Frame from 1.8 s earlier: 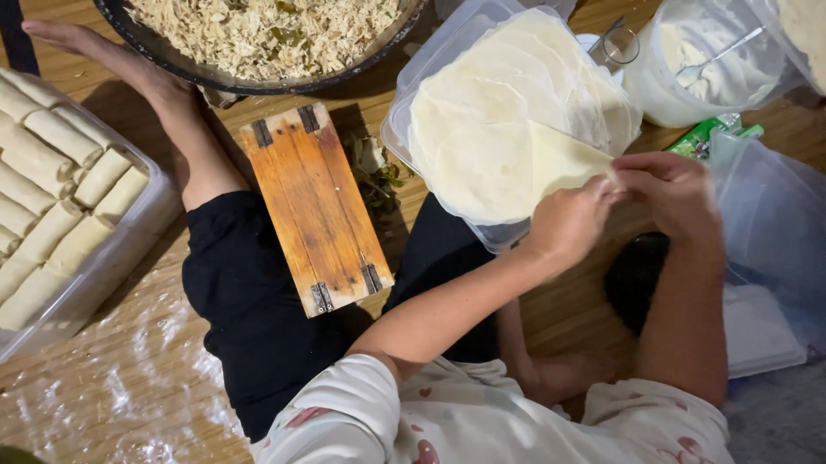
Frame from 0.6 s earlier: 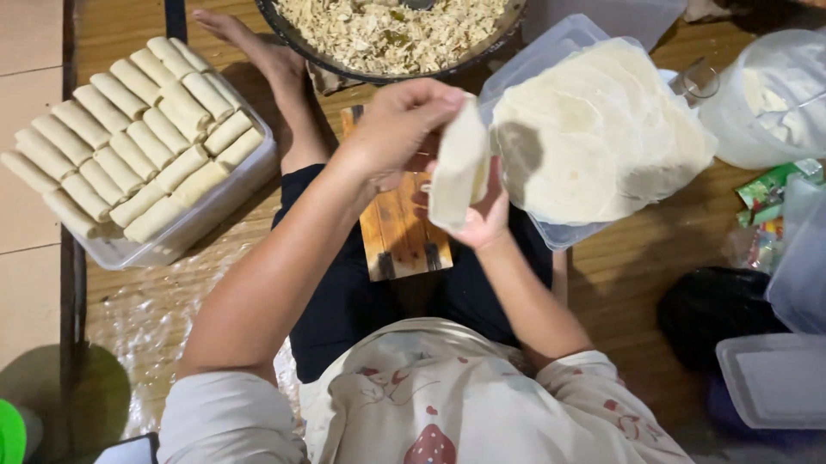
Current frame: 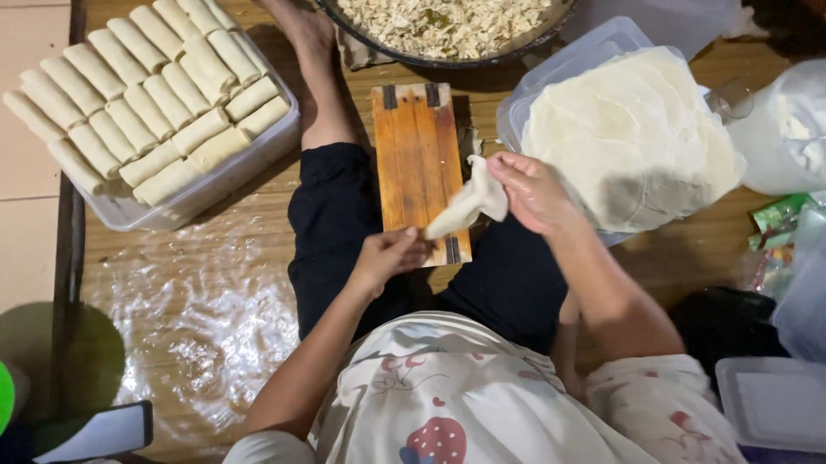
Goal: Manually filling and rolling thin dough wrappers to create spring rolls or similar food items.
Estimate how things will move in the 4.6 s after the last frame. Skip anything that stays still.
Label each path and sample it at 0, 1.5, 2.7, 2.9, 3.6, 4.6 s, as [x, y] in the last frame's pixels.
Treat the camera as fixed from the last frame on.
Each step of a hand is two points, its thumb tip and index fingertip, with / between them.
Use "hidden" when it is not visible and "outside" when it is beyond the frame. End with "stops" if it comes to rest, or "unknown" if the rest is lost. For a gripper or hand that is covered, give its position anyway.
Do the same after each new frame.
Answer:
thin dough wrapper: [470, 200] [426, 202] [407, 168] [405, 159] stops
left hand: [415, 230]/[416, 237] [393, 196]/[398, 191] [395, 213]/[392, 180] [394, 220]/[388, 177] [385, 109]/[383, 108] [379, 108]/[378, 102]
right hand: [491, 161]/[489, 164] [468, 192]/[461, 178] [440, 213]/[431, 192] [437, 218]/[432, 185] outside outside

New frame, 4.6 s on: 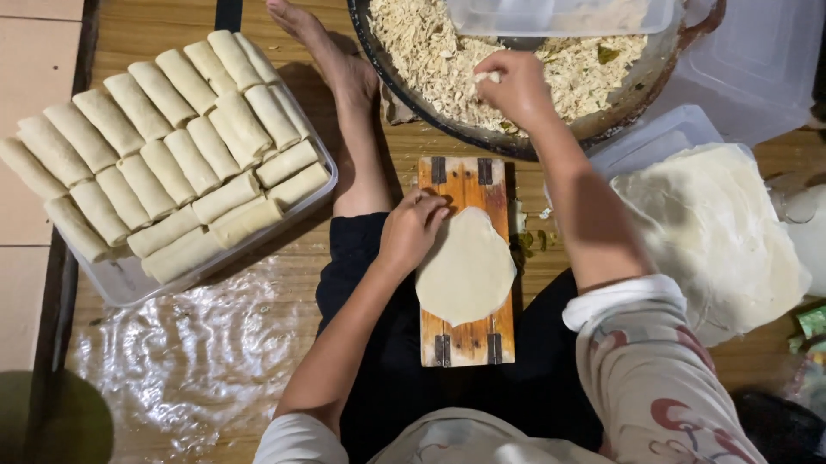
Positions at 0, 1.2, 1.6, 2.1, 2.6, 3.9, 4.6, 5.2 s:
portion of shredded filling: [488, 79] [460, 284] [463, 288] [464, 283] [467, 285] [462, 285] [458, 294] [457, 293]
left hand: [443, 212]/[441, 203] [459, 303]/[457, 295] [454, 306]/[455, 297] [469, 303]/[463, 301] [457, 304]/[459, 292] [450, 293]/[448, 292] [444, 309]/[439, 291] [443, 309]/[443, 287]
right hand: [484, 88]/[476, 77] [466, 299]/[464, 289] [477, 299]/[470, 293] [478, 297]/[473, 295] [483, 296]/[479, 294] [488, 297]/[484, 294] [460, 305]/[457, 286] [457, 306]/[455, 279]

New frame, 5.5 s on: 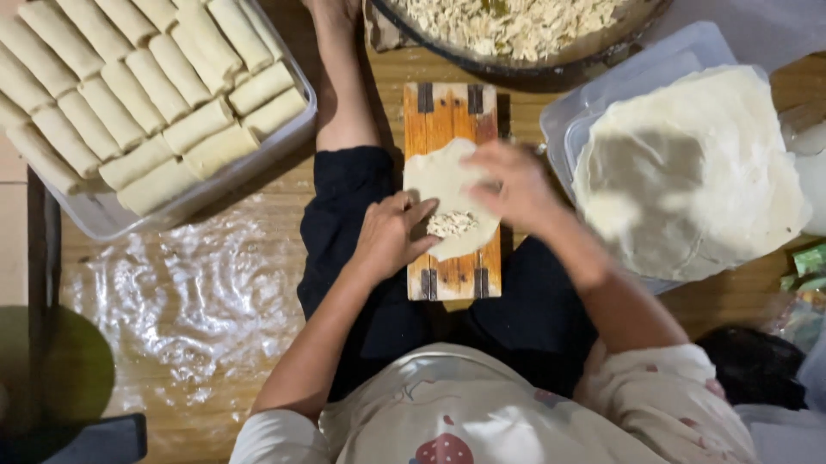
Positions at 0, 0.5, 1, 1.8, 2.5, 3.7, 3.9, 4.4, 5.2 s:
portion of shredded filling: [452, 224] [452, 224] [452, 224] [452, 224] [452, 224] [468, 228] [467, 230] [456, 230] [454, 222]
left hand: [434, 246]/[436, 208] [430, 218]/[426, 215] [428, 219]/[425, 214] [425, 218]/[421, 215] [424, 217]/[420, 215] [471, 240]/[466, 238] [470, 234]/[462, 242] [455, 257]/[454, 268] [441, 236]/[441, 236]
right hand: [472, 192]/[464, 169] [465, 20]/[474, 21] [464, 22]/[468, 35] [496, 32]/[458, 19] outside [492, 249]/[485, 238] [521, 233]/[514, 218] [520, 139]/[526, 151] [475, 231]/[474, 227]

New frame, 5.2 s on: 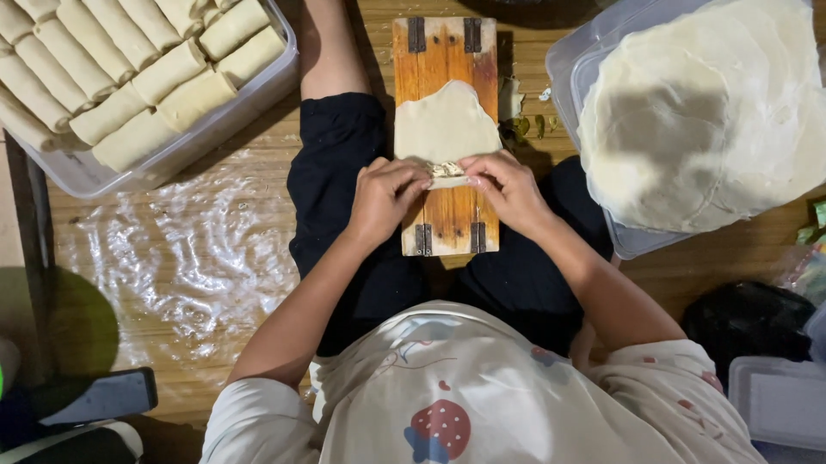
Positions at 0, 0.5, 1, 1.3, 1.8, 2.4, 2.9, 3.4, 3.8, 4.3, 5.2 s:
thin dough wrapper: [445, 139] [445, 136] [445, 136] [448, 134] [426, 129] [431, 134] [432, 131] [427, 124] [427, 124] [430, 128] [442, 133]
left hand: [431, 186]/[431, 186] [418, 163]/[421, 158] [465, 205]/[470, 168] [470, 194]/[474, 170] [449, 194]/[459, 157] [461, 206]/[448, 164] [401, 181]/[396, 176] [427, 176]/[424, 172] [420, 174]/[423, 167] [442, 181]/[423, 158] [434, 179]/[435, 164]
right hand: [468, 180]/[467, 176] [467, 172]/[468, 158] [472, 167]/[467, 163] [473, 228]/[480, 197] [453, 235]/[480, 198] [486, 224]/[504, 183] [412, 183]/[415, 182] [402, 141]/[415, 114] [422, 133]/[424, 109] [435, 126]/[442, 110] [467, 177]/[461, 171]

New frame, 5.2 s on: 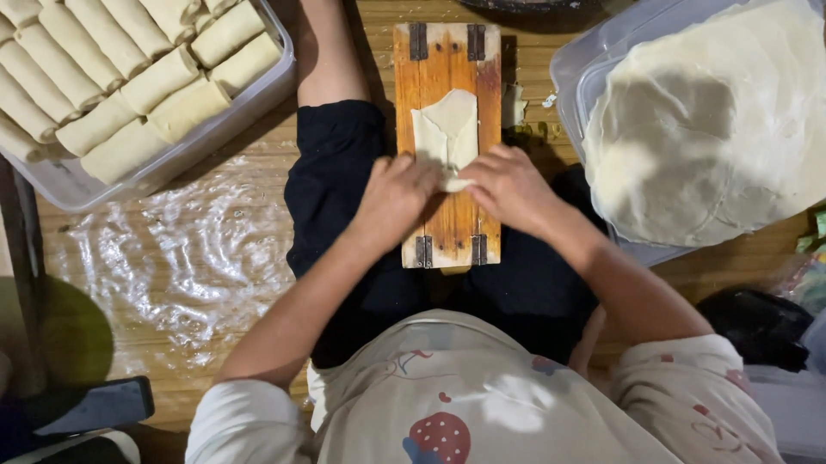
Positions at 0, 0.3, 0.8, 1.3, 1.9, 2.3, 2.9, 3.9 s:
thin dough wrapper: [445, 142] [448, 135] [448, 126] [446, 120] [443, 87] [440, 63] [432, 83] [428, 211]
left hand: [439, 190]/[440, 175] [433, 154]/[433, 140] [433, 150]/[425, 142] [433, 157]/[437, 119] [442, 125]/[426, 74] [413, 67]/[412, 21] [425, 83]/[423, 74] [417, 229]/[421, 199]
right hand: [471, 188]/[465, 182] [469, 154]/[461, 142] [467, 150]/[469, 140] [465, 150]/[461, 121] [451, 104]/[454, 79] [456, 71]/[447, 39] [437, 87]/[432, 67] [434, 241]/[431, 195]

